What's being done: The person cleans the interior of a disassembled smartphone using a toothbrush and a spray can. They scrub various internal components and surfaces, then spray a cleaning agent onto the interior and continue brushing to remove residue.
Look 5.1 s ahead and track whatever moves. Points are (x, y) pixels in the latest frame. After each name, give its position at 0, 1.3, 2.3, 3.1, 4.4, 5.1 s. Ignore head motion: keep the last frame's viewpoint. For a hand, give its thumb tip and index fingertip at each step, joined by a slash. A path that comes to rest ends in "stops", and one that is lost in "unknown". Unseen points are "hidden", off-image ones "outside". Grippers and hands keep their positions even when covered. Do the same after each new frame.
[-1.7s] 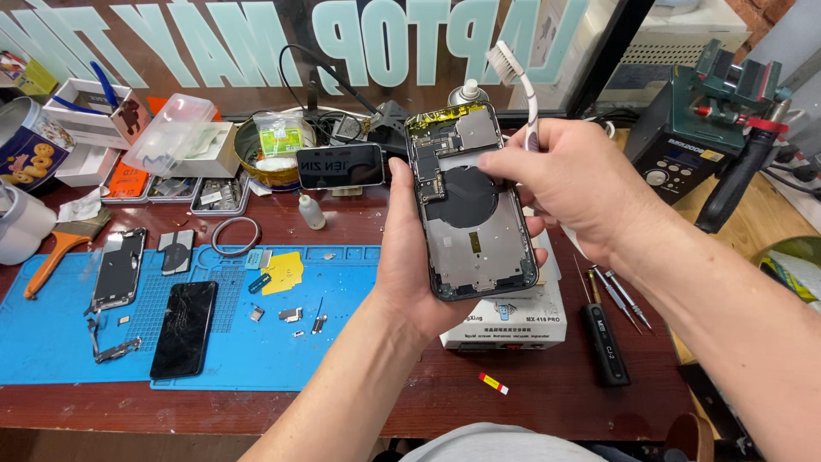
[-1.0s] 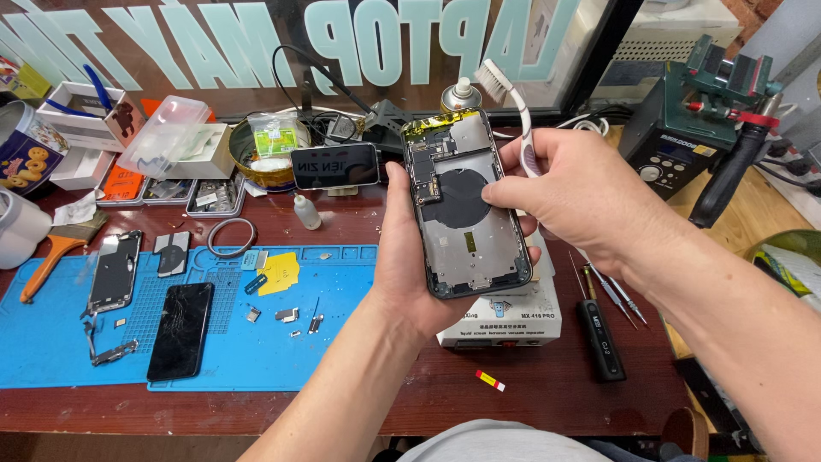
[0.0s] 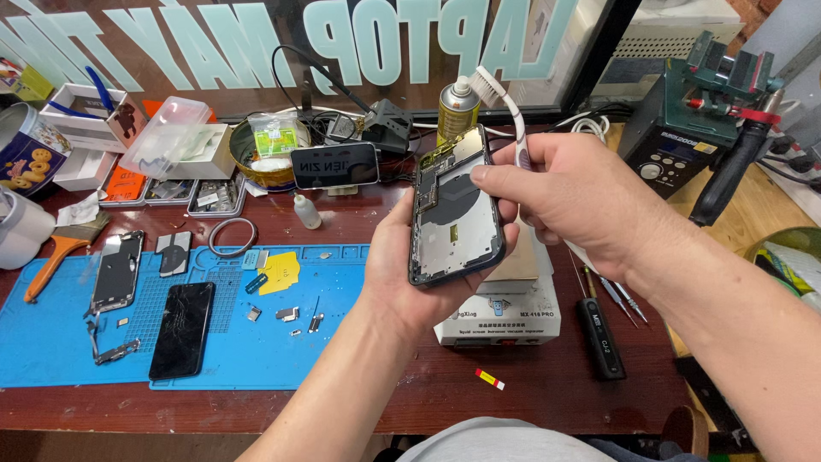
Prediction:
open smartphone chassis: (457, 207) (464, 205) (439, 178) (397, 128) (371, 119) (379, 109)
white and purple toothbrush: (522, 157) (528, 174) (501, 244) (495, 234) (545, 204) (561, 192)
left hand: (412, 188)/(485, 172) (413, 174)/(500, 169) (380, 138)/(474, 134) (308, 109)/(432, 99) (307, 96)/(404, 109) (304, 80)/(411, 94)
right hand: (481, 175)/(483, 178) (499, 182)/(492, 192) (503, 259)/(475, 227) (502, 258)/(476, 228) (534, 218)/(530, 205) (545, 206)/(541, 193)

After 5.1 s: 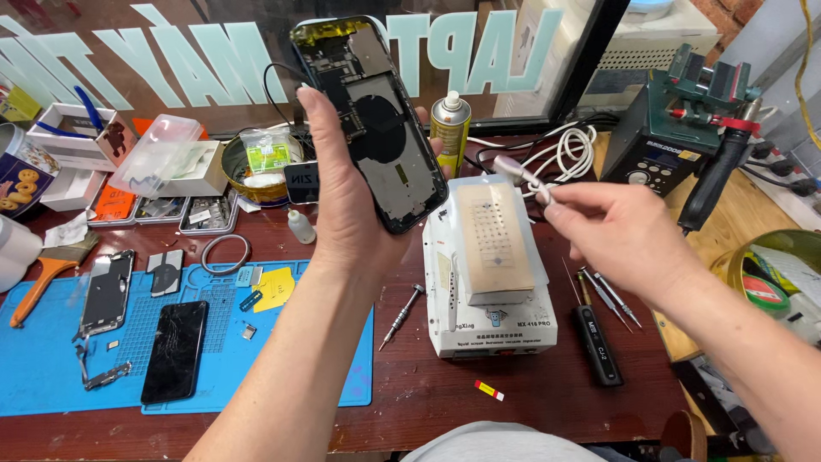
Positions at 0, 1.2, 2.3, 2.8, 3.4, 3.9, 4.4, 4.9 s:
open smartphone chassis: (371, 124) (393, 161) (398, 158) (408, 158) (415, 151) (408, 154) (377, 133) (378, 142)
white and purple toothbrush: (550, 200) (517, 202) (489, 230) (501, 200) (529, 177) (521, 227) (505, 227) (490, 253)
left hand: (296, 98)/(401, 109) (310, 130)/(404, 125) (319, 132)/(422, 123) (329, 132)/(432, 121) (353, 107)/(444, 134) (344, 114)/(437, 134) (304, 102)/(405, 107) (298, 126)/(399, 118)
right hand: (536, 214)/(532, 201) (521, 202)/(520, 187) (495, 248)/(485, 239) (508, 216)/(502, 198) (541, 196)/(534, 180) (521, 236)/(516, 229) (507, 247)/(500, 243) (496, 268)/(488, 257)

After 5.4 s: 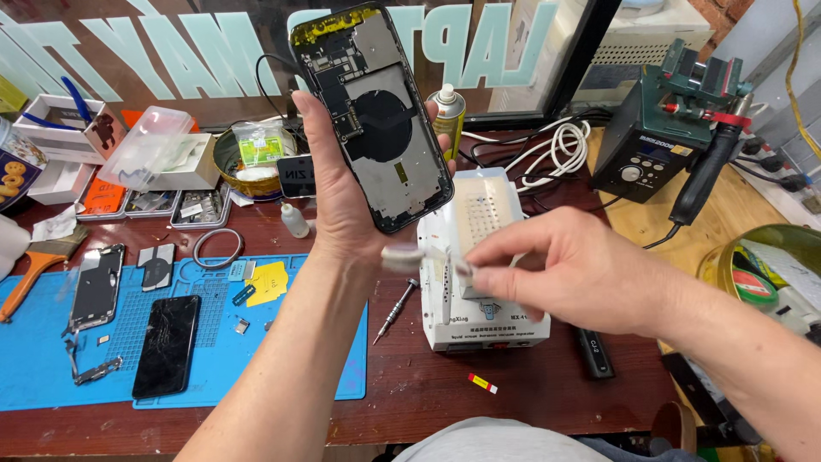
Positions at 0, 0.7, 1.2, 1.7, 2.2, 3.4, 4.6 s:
open smartphone chassis: (372, 118) (374, 131) (379, 146) (403, 165) (420, 197) (489, 234) (489, 234)
white and purple toothbrush: (467, 269) (465, 251) (476, 238) (511, 149) (647, 199) (541, 179) (260, 231)
left hand: (293, 98)/(410, 91) (289, 116)/(410, 107) (295, 124)/(404, 115) (324, 129)/(430, 131) (367, 158)/(439, 177) (523, 228)/(530, 235) (274, 223)/(274, 220)
right hand: (488, 261)/(472, 252) (475, 271)/(457, 256) (464, 260)/(449, 254) (520, 168)/(514, 153) (629, 191)/(627, 181) (523, 190)/(521, 181) (587, 316)/(609, 307)

